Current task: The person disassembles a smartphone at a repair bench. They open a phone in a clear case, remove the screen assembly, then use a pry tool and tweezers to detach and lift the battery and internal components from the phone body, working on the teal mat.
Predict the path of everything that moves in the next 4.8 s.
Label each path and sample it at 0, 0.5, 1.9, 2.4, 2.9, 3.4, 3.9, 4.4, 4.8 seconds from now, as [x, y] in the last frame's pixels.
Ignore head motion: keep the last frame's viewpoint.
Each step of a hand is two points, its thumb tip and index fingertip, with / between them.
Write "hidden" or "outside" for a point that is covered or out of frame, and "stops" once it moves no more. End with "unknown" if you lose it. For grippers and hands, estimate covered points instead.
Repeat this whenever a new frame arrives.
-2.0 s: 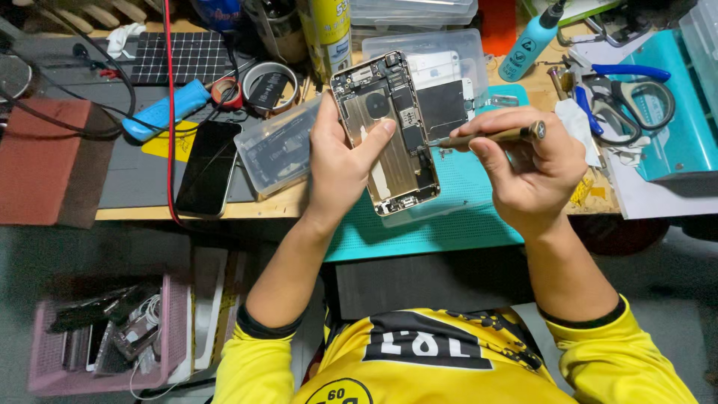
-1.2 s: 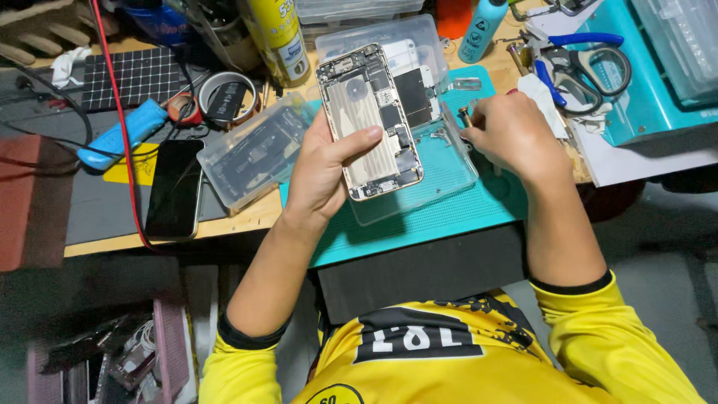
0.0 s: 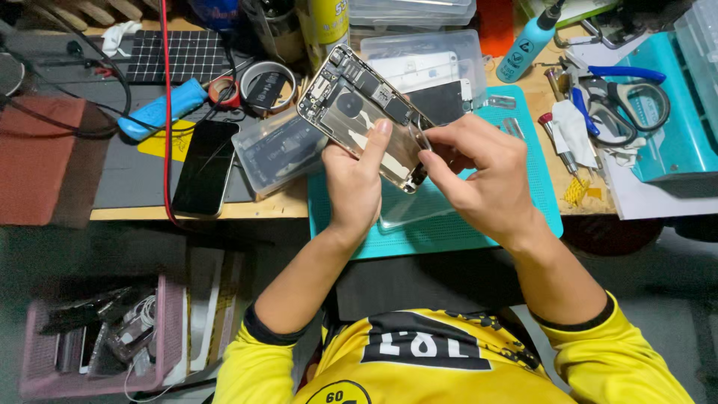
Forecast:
opened gold phone body: [367, 119] [369, 120] [365, 122] [375, 127] [388, 142] stops
curved metal tweezers: [424, 141] [425, 141] [431, 133] [474, 131] [453, 136] [450, 139] [443, 140] [434, 136] [494, 109]
left hand: [383, 124]/[390, 119] [386, 128]/[396, 130] [375, 130]/[383, 131] [377, 126]/[383, 117] [392, 133]/[396, 119] [395, 134]/[399, 123] stops
right hand: [423, 154]/[425, 138] [425, 154]/[426, 139] [428, 144]/[433, 136] [461, 146]/[465, 115] [448, 148]/[450, 124] [446, 148]/[439, 132] [436, 150]/[432, 135] [431, 144]/[437, 133] [454, 116]/[456, 103]

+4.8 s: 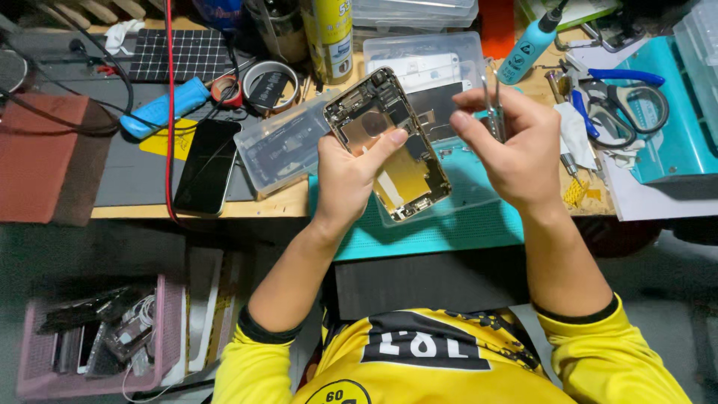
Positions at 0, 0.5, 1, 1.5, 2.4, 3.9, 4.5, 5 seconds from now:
opened gold phone body: [387, 144] [387, 147] [368, 143] [361, 142] [395, 158] [395, 169] [385, 170] [385, 171]
curved metal tweezers: [495, 110] [486, 130] [479, 128] [475, 127] [446, 130] [437, 130] [430, 135] [429, 136]
left hand: [400, 135]/[399, 122] [400, 136]/[399, 126] [372, 126]/[374, 115] [364, 124]/[365, 112] [404, 140]/[406, 126] [403, 145]/[405, 133] [395, 131]/[396, 127] [395, 131]/[396, 125]
right hand: [455, 117]/[457, 104] [453, 140]/[460, 134] [456, 135]/[460, 128] [453, 131]/[457, 113] [438, 135]/[447, 120] [443, 133]/[449, 123] [435, 140]/[441, 130] [437, 140]/[442, 131]

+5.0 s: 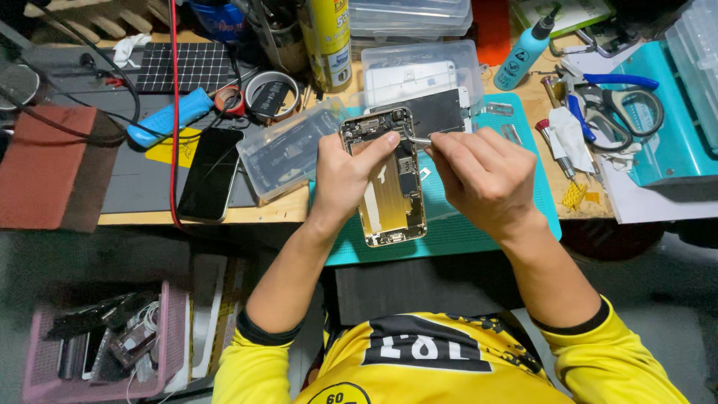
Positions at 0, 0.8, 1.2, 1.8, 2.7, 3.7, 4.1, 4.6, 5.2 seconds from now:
curved metal tweezers: [426, 141] [422, 142] [423, 142] [428, 142] [444, 141] [440, 138] [440, 136] [452, 149] [449, 145]

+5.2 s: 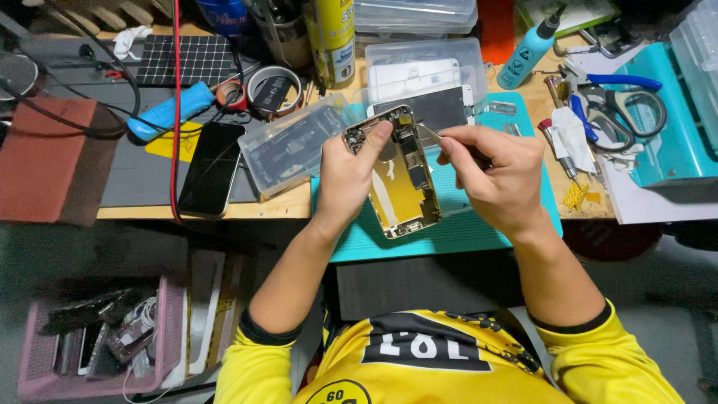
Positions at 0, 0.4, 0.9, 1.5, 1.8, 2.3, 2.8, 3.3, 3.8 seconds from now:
opened gold phone body: [392, 172] [343, 146] [330, 137] [342, 128] [379, 146] [410, 165] [414, 176] stops
curved metal tweezers: [451, 144] [468, 133] [428, 166] [421, 174] [474, 123] [474, 114] [451, 135] [449, 139] [448, 140]
small black camera module: [404, 119] [433, 123] [405, 163] hidden hidden hidden hidden hidden hidden
left hand: [386, 127]/[396, 129] [305, 101]/[321, 95] [280, 102]/[304, 99] [324, 116]/[325, 97] [372, 126]/[372, 108] [410, 146]/[414, 127] [414, 155]/[418, 130] [408, 143]/[418, 135] [406, 142]/[416, 135]
right hand: [445, 140]/[440, 137] [470, 133]/[471, 130] [434, 172]/[441, 171] [425, 187]/[434, 180] [480, 126]/[481, 120] [482, 119]/[476, 106] [446, 138]/[450, 125] stops

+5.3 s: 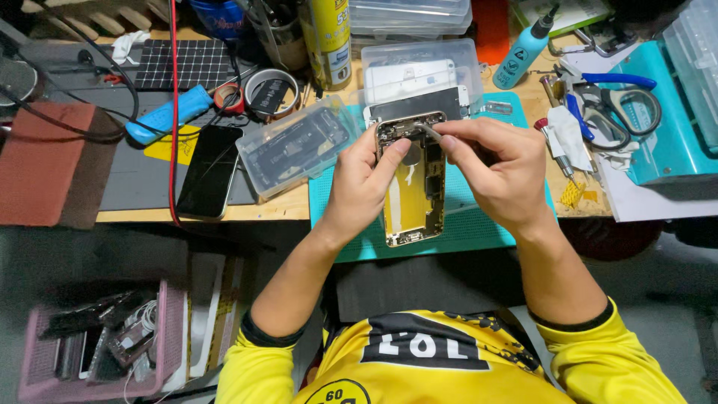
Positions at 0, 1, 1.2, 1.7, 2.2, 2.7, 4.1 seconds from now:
curved metal tweezers: [444, 139] [440, 146] [440, 145] [437, 146] [438, 142] [436, 136] [493, 135]
left hand: [405, 144]/[413, 133] [405, 143]/[408, 136] [405, 143]/[406, 137] [405, 146]/[413, 139] [401, 142]/[410, 129] [387, 135]/[397, 118] [414, 148]/[412, 107]
right hand: [448, 138]/[442, 127] [438, 144]/[434, 131] [438, 143]/[434, 130] [440, 145]/[432, 135] [441, 140]/[433, 129] [458, 144]/[437, 127] [462, 140]/[468, 121]

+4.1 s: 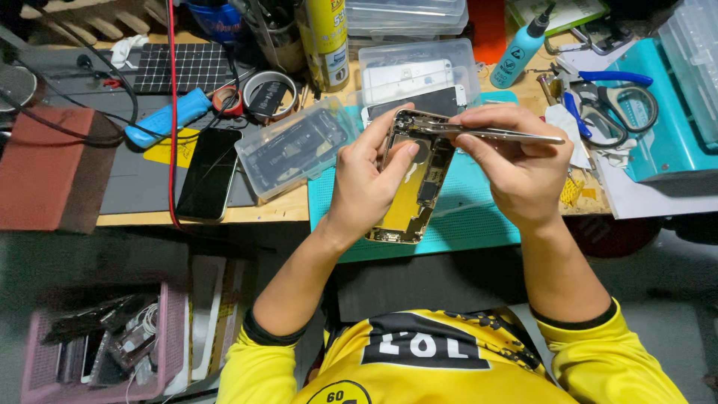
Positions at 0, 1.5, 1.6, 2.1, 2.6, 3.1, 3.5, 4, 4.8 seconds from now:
opened gold phone body: [413, 176] [413, 180] [412, 180] [407, 172] [404, 170] [402, 167] [392, 147] [402, 143] [389, 133]
curved metal tweezers: [491, 134] [466, 164] [462, 165] [499, 143] [510, 135] [526, 121] [467, 139] [466, 125] [464, 130]
left hand: [413, 148]/[411, 107] [410, 148]/[407, 107] [408, 146]/[406, 107] [399, 141]/[398, 112] [395, 140]/[393, 112] [389, 134]/[387, 111] [376, 124]/[366, 101] [404, 147]/[412, 145] [388, 136]/[397, 138]
right hand: [461, 139]/[466, 120] [438, 153]/[441, 145] [436, 154]/[436, 146] [462, 137]/[474, 126] [476, 128]/[486, 118] [505, 111]/[491, 124] [439, 149]/[441, 141] [442, 138]/[441, 135] [435, 152]/[430, 131]

